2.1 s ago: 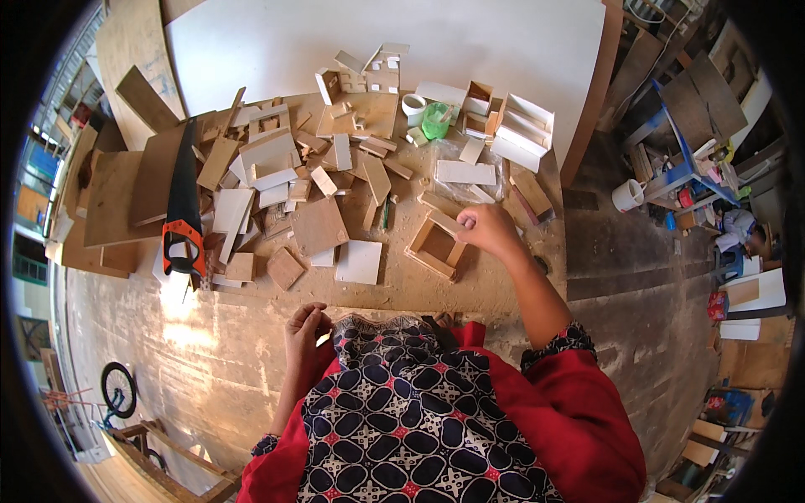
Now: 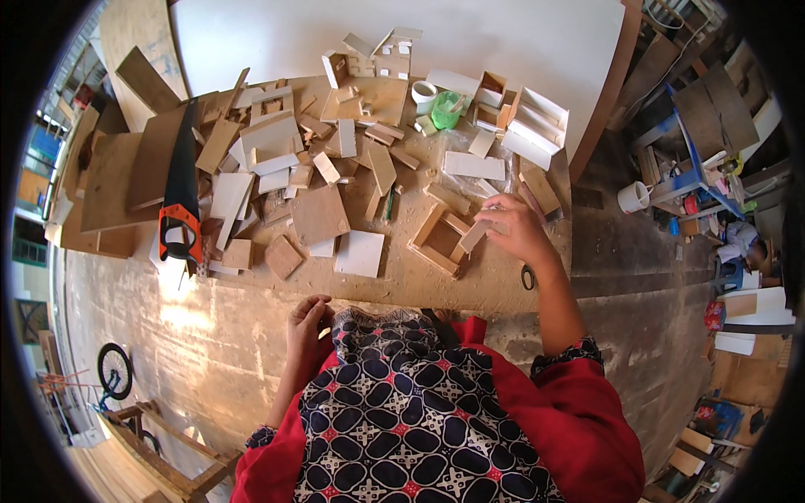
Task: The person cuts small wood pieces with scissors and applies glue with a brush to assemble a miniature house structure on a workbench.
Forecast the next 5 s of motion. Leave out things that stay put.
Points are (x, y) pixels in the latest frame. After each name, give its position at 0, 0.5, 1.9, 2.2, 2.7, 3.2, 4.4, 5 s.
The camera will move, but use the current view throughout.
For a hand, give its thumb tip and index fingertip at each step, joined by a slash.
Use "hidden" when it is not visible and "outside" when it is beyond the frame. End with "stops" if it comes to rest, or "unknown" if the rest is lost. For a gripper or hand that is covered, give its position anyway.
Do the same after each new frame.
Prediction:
short tan wooden slat: (474, 235) (468, 248) (457, 253) (457, 252) (458, 252) (454, 202) (296, 155) hidden
long narrow pale wood strip: (234, 214) (234, 214) (234, 214) (234, 214) (234, 214) (234, 214) (234, 214) (213, 233)
left hand: (321, 304)/(328, 299) (324, 305)/(331, 302) (324, 306)/(329, 303) (325, 306)/(331, 303) (327, 306)/(332, 303) (332, 308)/(338, 305) (252, 310)/(256, 304) (189, 246)/(163, 237)
right hand: (492, 231)/(481, 219) (486, 243)/(475, 231) (475, 248)/(461, 238) (475, 249)/(460, 235) (475, 248)/(460, 234) (469, 209)/(461, 192) (305, 156)/(300, 143) (261, 219)/(243, 207)

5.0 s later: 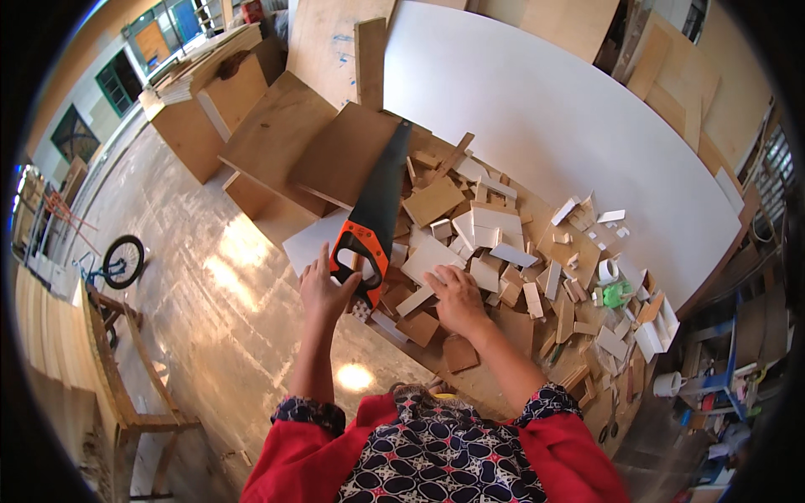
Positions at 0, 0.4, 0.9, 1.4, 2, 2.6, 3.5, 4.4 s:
handsaw with orange and black handle: (375, 214) (352, 198) (349, 202) (347, 191) (352, 192) (355, 189) (356, 189) (361, 187)
pale square plywood board: (430, 258) (433, 266) (437, 269) (443, 275) (432, 288) (405, 290) stops
long narrow pale wood strip: (419, 298) (453, 316) (466, 326) stops
white panel with raised wooden edges: (496, 226) (496, 226) (496, 226) (496, 226) (496, 226) (511, 212) (397, 220) (397, 220)
left hand: (349, 272)/(323, 242) (302, 220)/(294, 208) (298, 227)/(293, 215) (320, 248)/(324, 221) (316, 257)/(323, 235) (314, 258)/(320, 238) (302, 256)/(306, 242) (304, 264)/(309, 251)
right hand: (442, 298)/(430, 275) (468, 304)/(453, 286) (483, 269)/(490, 259) (423, 294)/(450, 255) (454, 269)/(477, 247) (507, 240)/(525, 216) (458, 230)/(458, 219) (526, 238)/(523, 231)

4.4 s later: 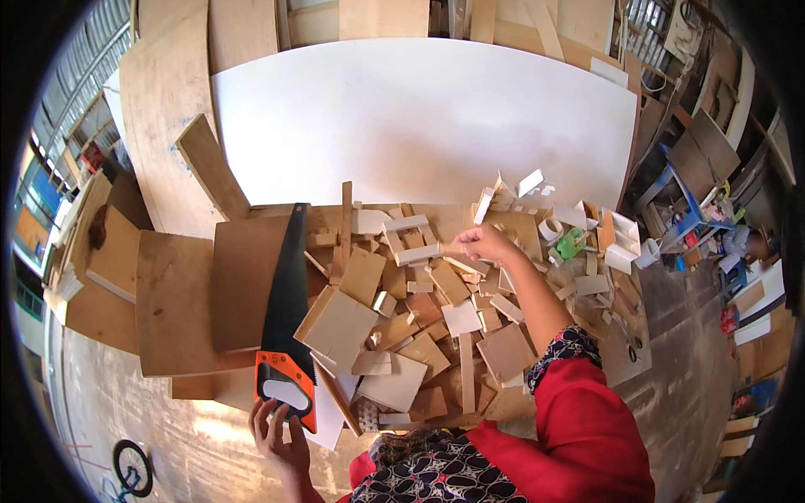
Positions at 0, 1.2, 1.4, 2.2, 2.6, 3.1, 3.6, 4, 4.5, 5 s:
miniature frame with white crossbars: (411, 239) (380, 338) (390, 340) stops
small white-faced wood strip: hidden hidden hidden (422, 215) (408, 367) (515, 402) (637, 410) (635, 415) (629, 371) (607, 379)
black-handled scissors: (630, 340) (630, 340) (630, 340) (630, 340) (630, 340) (630, 340) (630, 340) (630, 340) (630, 340) (615, 346)
left hand: (291, 421)/(286, 409) (287, 424)/(282, 411) (283, 429)/(278, 416) (282, 434)/(276, 424) (397, 418)/(402, 389) (515, 419)/(516, 419) (616, 430)/(615, 431) (631, 418)/(625, 423) (629, 362)/(628, 367) (606, 376)/(604, 372)
right hand: (461, 253)/(454, 246) (391, 363)/(388, 346) (401, 288)/(400, 282) (424, 216)/(428, 203) (438, 390)/(441, 396) (529, 408)/(528, 398) (644, 405)/(641, 405) (644, 414)/(643, 412) (640, 370)/(637, 371) (621, 365)/(626, 348)

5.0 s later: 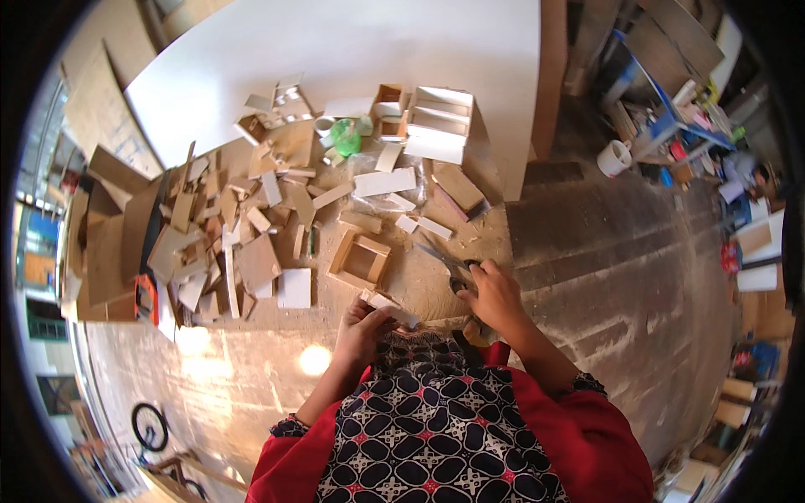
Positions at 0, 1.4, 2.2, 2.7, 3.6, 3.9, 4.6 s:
small white-faced wood strip: (391, 309) (357, 333) (373, 323) (389, 291) (420, 279) (422, 275) (378, 274)
black-handled scissors: (452, 265) (457, 262) (460, 262) (456, 266) (470, 274) (467, 282) (464, 273)
left hand: (386, 305)/(387, 298) (353, 336)/(351, 328) (366, 324)/(367, 321) (382, 292)/(383, 293) (419, 285)/(425, 282) (421, 284)/(427, 279) (367, 271)/(372, 266)
right hand: (463, 294)/(475, 270) (442, 223)/(442, 222) (465, 294)/(469, 268) (468, 288)/(469, 266) (467, 296)/(457, 274) (477, 317)/(469, 290) (461, 304)/(457, 284)

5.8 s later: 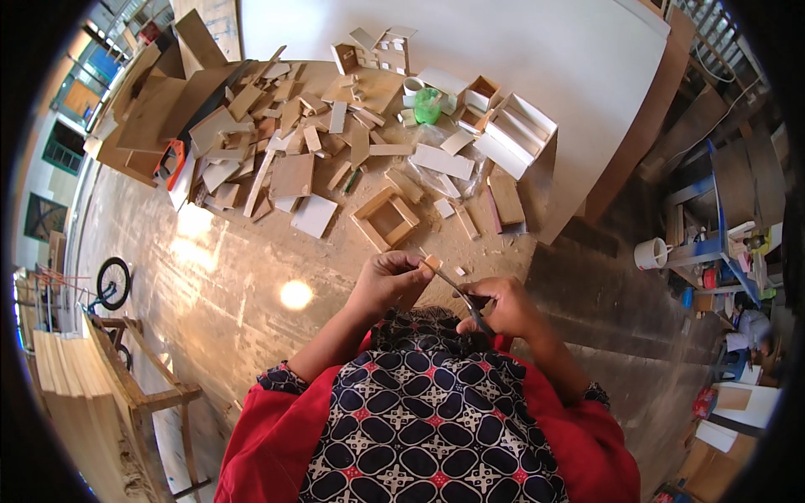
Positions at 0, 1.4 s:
small white-faced wood strip: (428, 267) (465, 304)
black-handled scissors: (463, 296) (474, 320)
left hand: (427, 271)/(427, 274) (462, 310)/(462, 320)
right hand: (457, 329)/(460, 292) (459, 353)/(473, 317)

